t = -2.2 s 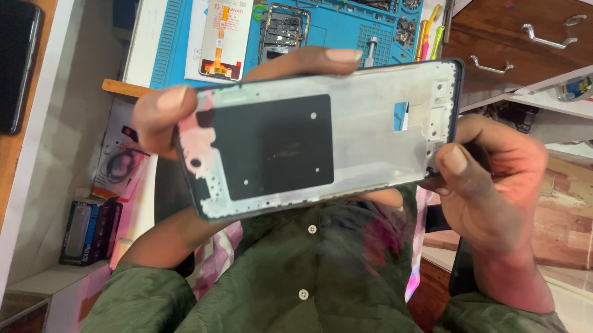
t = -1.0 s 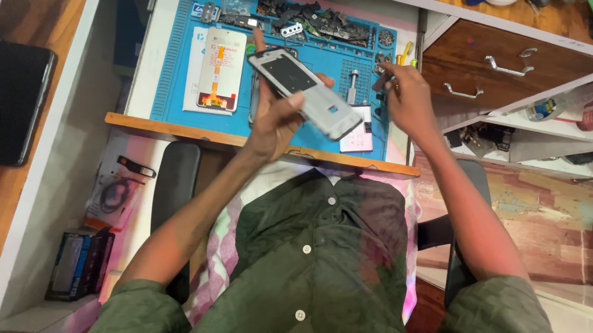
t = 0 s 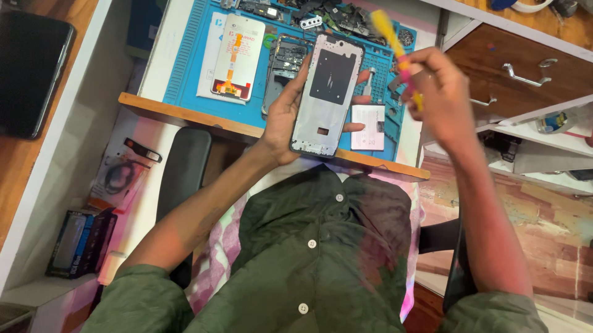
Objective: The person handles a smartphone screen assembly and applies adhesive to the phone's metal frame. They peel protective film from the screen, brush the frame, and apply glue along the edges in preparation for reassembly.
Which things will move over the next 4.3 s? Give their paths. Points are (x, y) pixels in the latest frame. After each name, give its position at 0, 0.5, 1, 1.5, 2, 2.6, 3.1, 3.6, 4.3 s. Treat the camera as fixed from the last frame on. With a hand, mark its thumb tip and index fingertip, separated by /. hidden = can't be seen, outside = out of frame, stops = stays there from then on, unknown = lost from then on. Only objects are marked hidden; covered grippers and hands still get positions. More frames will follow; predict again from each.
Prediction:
metal phone frame: (326, 96) (320, 86) (321, 89) (319, 89) (324, 93) (323, 92) (343, 116) (330, 103) (321, 97)
yellow and pink toothbrush: (401, 59) (325, 147) (394, 71) (370, 95) (361, 107) (391, 113) (402, 74) (377, 73) (400, 63)
left hand: (299, 66)/(342, 52) (288, 61)/(323, 43) (299, 72)/(324, 49) (291, 64)/(332, 50) (293, 65)/(342, 55) (309, 80)/(333, 62) (328, 120)/(356, 77) (305, 90)/(331, 49) (283, 64)/(338, 56)
right hand: (417, 68)/(407, 64) (349, 150)/(323, 141) (401, 87)/(380, 63) (373, 100)/(362, 88) (362, 114)/(362, 114) (391, 112)/(393, 114) (403, 78)/(411, 85) (384, 80)/(396, 82) (402, 67)/(408, 78)

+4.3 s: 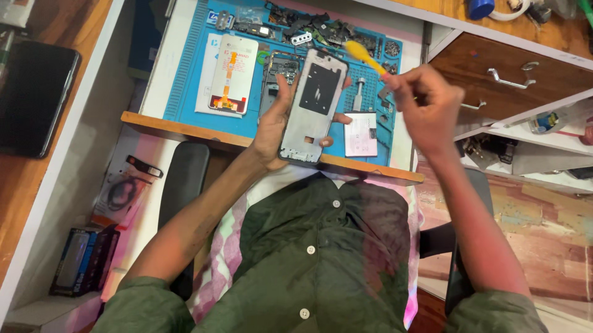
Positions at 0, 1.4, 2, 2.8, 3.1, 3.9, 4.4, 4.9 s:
metal phone frame: (313, 107) (314, 112) (338, 115) (406, 184) (411, 189) (399, 185) (398, 196) (416, 208)
yellow and pink toothbrush: (385, 74) (409, 94) (404, 101) stops
left hand: (276, 77)/(328, 68) (302, 98)/(302, 61) (313, 100)/(313, 75) (358, 153)/(366, 108) (363, 158)/(367, 111) (343, 148)/(335, 76) (345, 134)/(358, 142) (355, 147)/(354, 166)
right hand: (389, 77)/(396, 87) (407, 94)/(416, 88) (333, 162)/(364, 167) (406, 241)/(424, 233) (405, 243)/(420, 225) (428, 199)/(444, 195) (464, 245)/(474, 239) (414, 267)/(420, 261)

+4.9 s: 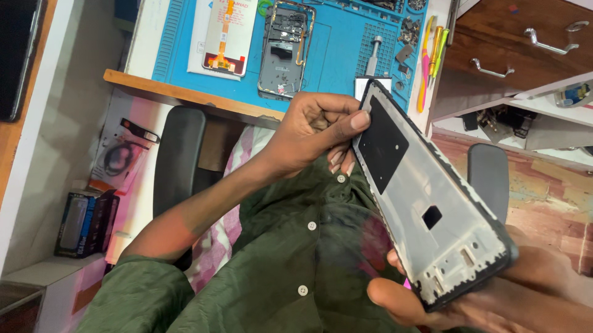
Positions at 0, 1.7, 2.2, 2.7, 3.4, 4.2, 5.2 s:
metal phone frame: (426, 190) (288, 68) (294, 84) (298, 90) (316, 129) (319, 151) (318, 119)
black and red glue tube: hidden hidden hidden outside (337, 60) (362, 100) (323, 48)
small black glue cap: hidden hidden hidden hidden (343, 15) (395, 64) (385, 43)
left hand: (363, 119)/(361, 141) (280, 34)/(296, 21) (299, 54)/(312, 33) (309, 64)/(323, 44) (326, 106)/(351, 98) (339, 131)/(361, 132) (325, 89)/(348, 71)

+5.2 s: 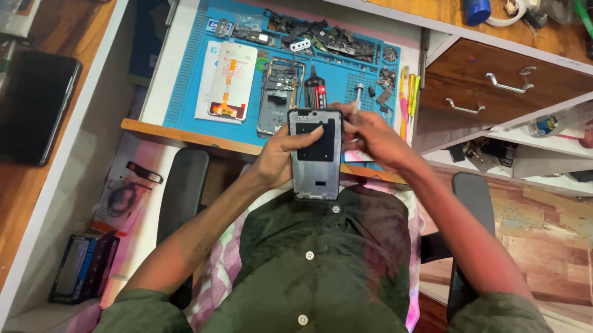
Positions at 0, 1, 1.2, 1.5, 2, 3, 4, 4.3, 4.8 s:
metal phone frame: (315, 154) (296, 128) (301, 130) (319, 142) (322, 147) (304, 159) (306, 164) stops
black and red glue tube: (316, 95) (393, 72) (382, 116) (399, 150) (427, 136) (371, 150) (355, 158) (351, 160) (356, 159)
left hand: (319, 130)/(338, 112) (306, 118)/(300, 86) (316, 136)/(294, 85) (322, 179)/(303, 105) (325, 140)/(311, 98) (306, 143)/(312, 87) (305, 145)/(318, 95) (307, 146)/(317, 98) (305, 141)/(319, 101)
right hand: (348, 114)/(332, 110) (388, 93)/(376, 96) (405, 135)/(393, 128) (432, 136)/(405, 134) (480, 144)/(431, 126) (375, 157)/(368, 117) (369, 176)/(355, 126) (363, 175)/(352, 129) (369, 174)/(355, 129)

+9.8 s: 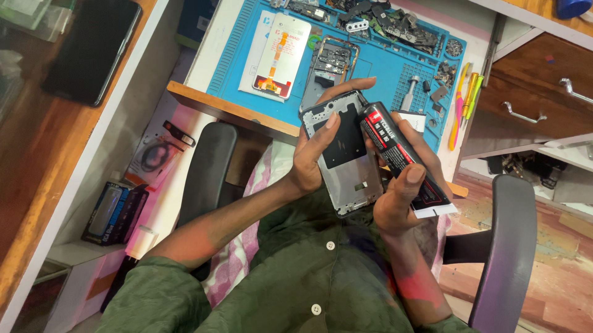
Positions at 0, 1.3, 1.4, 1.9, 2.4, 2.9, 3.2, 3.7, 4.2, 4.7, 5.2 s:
metal phone frame: (343, 153) (394, 151) (388, 157) (374, 137) (372, 134) stops
black and red glue tube: (404, 158) (481, 111) (468, 116) (405, 173) (375, 175) (375, 175) (375, 176) (375, 175) (384, 174) stops
left hand: (333, 116)/(362, 87) (324, 82)/(404, 89) (348, 91)/(420, 109) (348, 96)/(403, 99) (347, 95)/(397, 94) stops
right hand: (417, 172)/(407, 124) (529, 122)/(480, 100) (519, 119)/(470, 95) (426, 174)/(404, 142) (386, 175)/(370, 144) (381, 174)/(369, 144) (380, 177)/(367, 145) (382, 176)/(369, 145) (394, 172)/(380, 142) stops

